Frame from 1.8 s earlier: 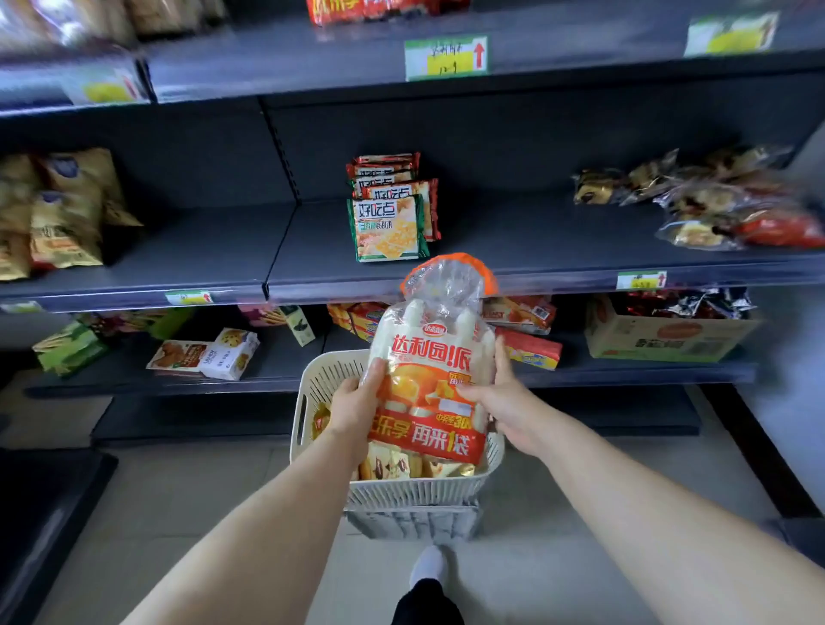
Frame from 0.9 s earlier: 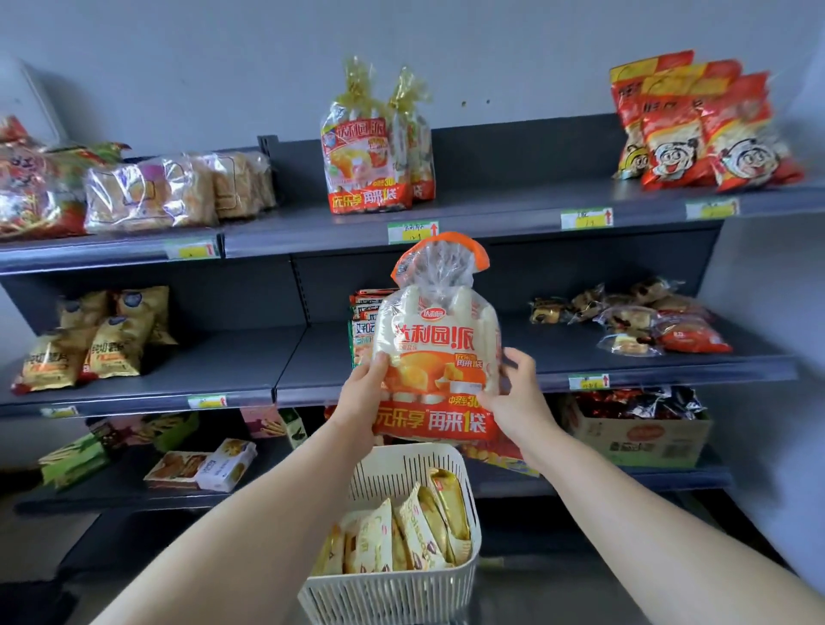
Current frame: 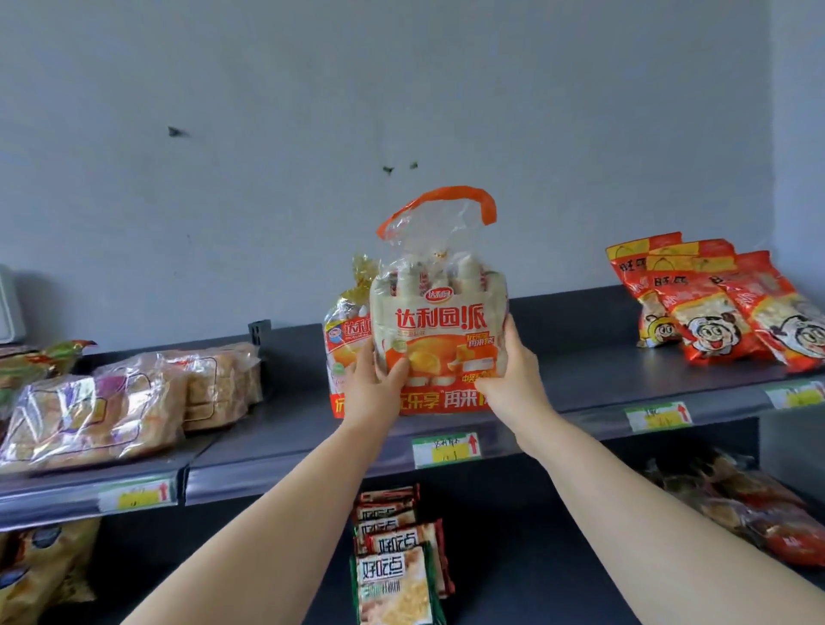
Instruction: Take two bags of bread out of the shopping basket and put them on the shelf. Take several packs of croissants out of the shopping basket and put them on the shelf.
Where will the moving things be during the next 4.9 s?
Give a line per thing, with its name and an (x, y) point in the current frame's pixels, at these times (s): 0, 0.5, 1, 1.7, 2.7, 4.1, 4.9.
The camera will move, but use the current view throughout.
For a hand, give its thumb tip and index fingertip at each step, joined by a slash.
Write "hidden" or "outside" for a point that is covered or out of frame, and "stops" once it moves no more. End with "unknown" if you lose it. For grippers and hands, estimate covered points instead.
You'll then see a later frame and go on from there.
orange and white bread bag with orange handle: (438, 332) (429, 354) (433, 382) stops
left hand: (402, 354)/(380, 338) (396, 384)/(368, 362) (439, 471)/(426, 420) outside outside outside outside
right hand: (464, 357)/(496, 306) (463, 399)/(484, 347) (516, 509)/(502, 450) outside outside outside outside

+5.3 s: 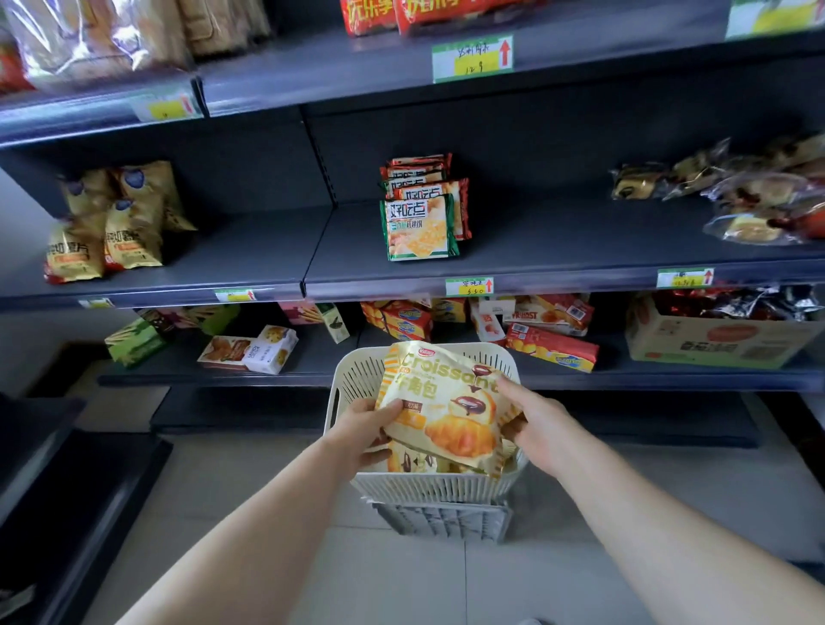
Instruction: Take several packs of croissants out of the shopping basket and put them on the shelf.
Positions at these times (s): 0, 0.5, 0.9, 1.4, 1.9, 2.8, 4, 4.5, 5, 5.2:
yellow croissant pack: (445, 406) (429, 409) (499, 343) outside outside outside outside outside hidden hidden
left hand: (402, 404)/(395, 410) (388, 408)/(385, 391) (445, 340)/(439, 315) (712, 68)/(684, 31) outside outside (608, 90)/(623, 42) (439, 272)/(441, 259) (389, 369)/(392, 369) (402, 398)/(402, 396)
right hand: (486, 383)/(486, 391) (471, 412)/(495, 368) (562, 361)/(616, 294) outside outside outside (728, 115)/(738, 54) (529, 280)/(525, 240) (463, 375)/(467, 350) (462, 380)/(463, 358)

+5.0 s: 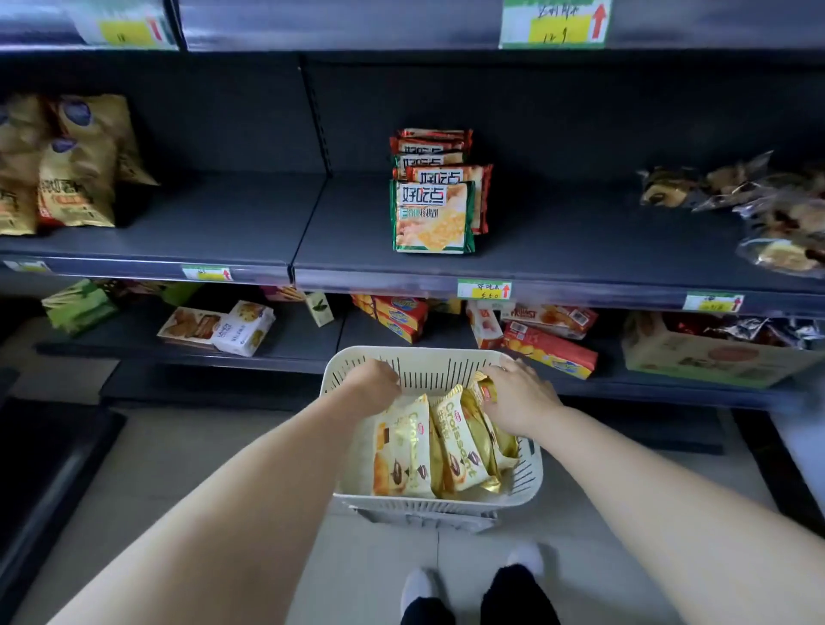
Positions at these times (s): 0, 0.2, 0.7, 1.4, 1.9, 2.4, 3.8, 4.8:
yellow croissant pack: (406, 451) (406, 451) (413, 436) (397, 435) (397, 438) (386, 430) (464, 420) outside
left hand: (394, 383)/(394, 381) (403, 412)/(401, 407) (416, 445)/(413, 442) (412, 425)/(400, 430) (417, 447)/(394, 463) (394, 447)/(385, 451) (422, 398)/(418, 407) (773, 354)/(750, 349)
right hand: (481, 399)/(483, 368) (475, 401)/(475, 373) (476, 404)/(460, 380) (484, 407)/(468, 388) (468, 427)/(453, 404) (469, 427)/(454, 406) (498, 413)/(530, 394) outside

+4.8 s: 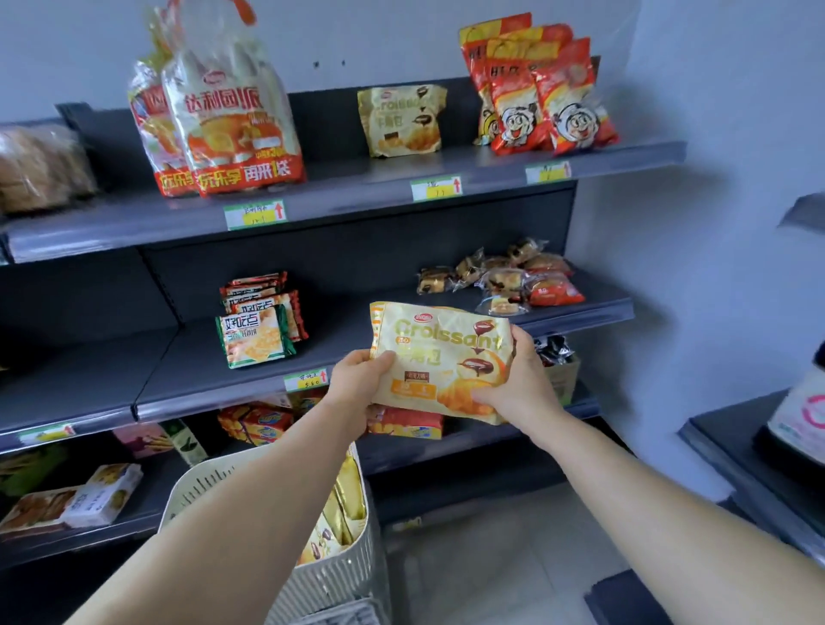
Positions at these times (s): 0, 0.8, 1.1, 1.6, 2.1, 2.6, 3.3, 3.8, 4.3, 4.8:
yellow croissant pack: (438, 361) (436, 136) (411, 112) (394, 131) (394, 121) (394, 132) stops
left hand: (390, 352)/(388, 354) (389, 125)/(380, 126) (373, 111)/(367, 109) (361, 136)/(354, 133) (368, 141)/(355, 127) (385, 193)/(390, 160) (287, 434)/(296, 410) (281, 468)/(284, 473) (307, 489)/(302, 490) (311, 491)/(304, 498)
right hand: (470, 395)/(505, 325) (465, 160)/(507, 82) (443, 123)/(470, 57) (407, 154)/(424, 105) (418, 126)/(421, 103) (440, 217)/(440, 190) (383, 419)/(376, 390) (337, 454)/(338, 436) (348, 487)/(342, 466) (350, 480)/(346, 464)

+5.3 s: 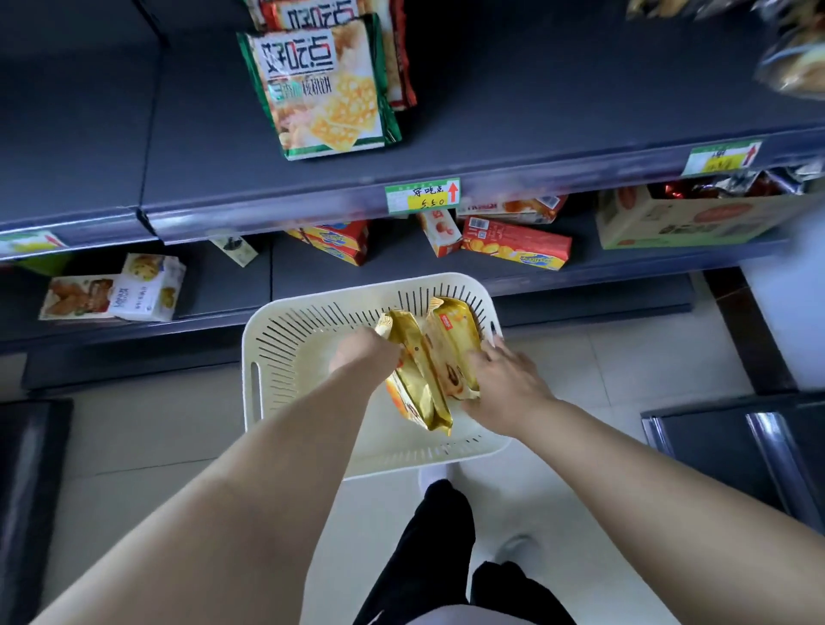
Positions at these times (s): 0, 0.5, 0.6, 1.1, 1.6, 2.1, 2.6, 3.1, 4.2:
pair of yellow croissant packs: (415, 374) (430, 384) (444, 398) (536, 449) (620, 429) outside hidden hidden outside
left hand: (391, 348)/(384, 356) (397, 356)/(410, 357) (408, 349)/(413, 355) (527, 426)/(450, 398) (640, 446)/(555, 397) (800, 296)/(665, 250) unknown
right hand: (457, 389)/(467, 356) (462, 404)/(469, 340) (484, 398)/(483, 347) (618, 418)/(603, 369) (696, 451)/(727, 358) outside unknown

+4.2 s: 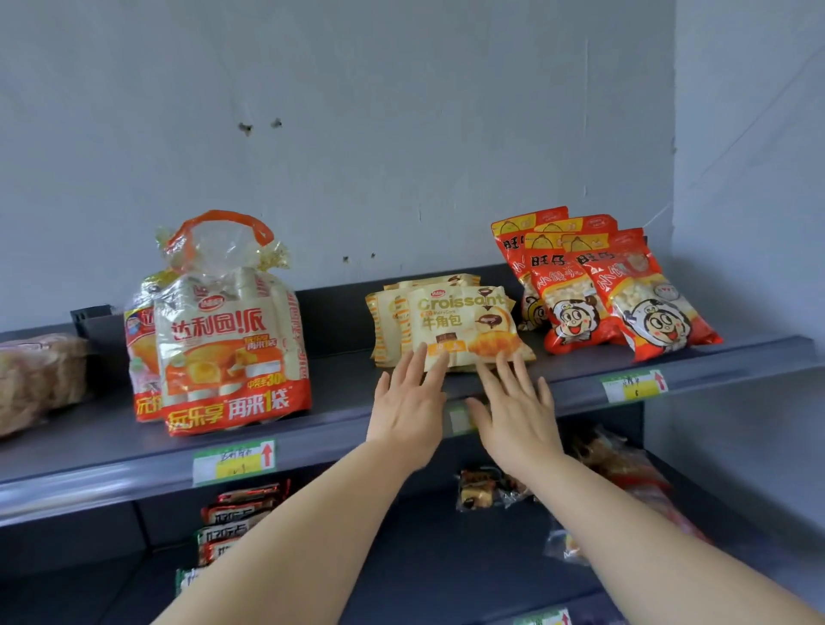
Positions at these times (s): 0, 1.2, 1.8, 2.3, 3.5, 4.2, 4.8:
left hand: (436, 388)/(443, 343) outside outside outside outside outside outside
right hand: (470, 393)/(482, 353) outside outside outside outside outside outside

